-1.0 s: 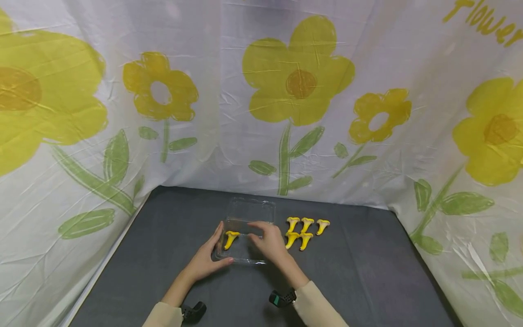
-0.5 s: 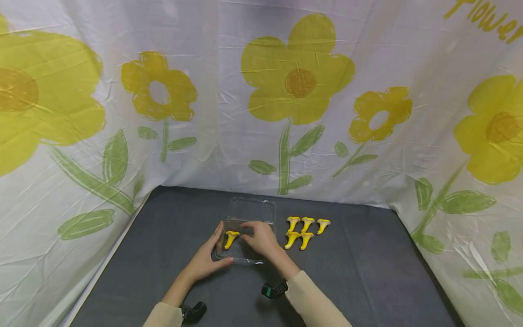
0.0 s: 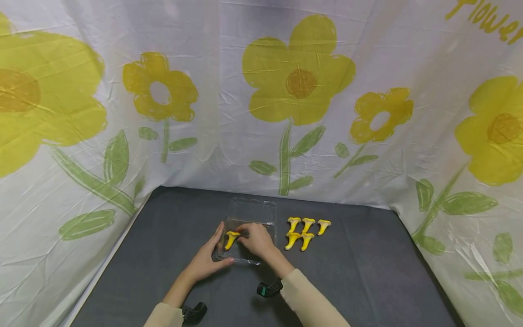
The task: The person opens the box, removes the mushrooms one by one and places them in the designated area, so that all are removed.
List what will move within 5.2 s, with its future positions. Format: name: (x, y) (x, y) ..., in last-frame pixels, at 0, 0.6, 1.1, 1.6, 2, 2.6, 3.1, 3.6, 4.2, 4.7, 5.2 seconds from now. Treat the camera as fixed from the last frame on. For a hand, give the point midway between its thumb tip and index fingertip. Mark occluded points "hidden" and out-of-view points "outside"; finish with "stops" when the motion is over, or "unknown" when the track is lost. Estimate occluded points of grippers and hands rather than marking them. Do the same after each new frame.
yellow chanterelle mushroom: (231, 239) (231, 240) (232, 238) (233, 235) (236, 235) (243, 233) (254, 233) (259, 237) (279, 238) (299, 239) (321, 240)
right hand: (232, 234) (231, 234) (231, 233) (232, 231) (235, 231) (243, 229) (253, 231) (259, 235) (279, 237) (299, 237) (321, 237)

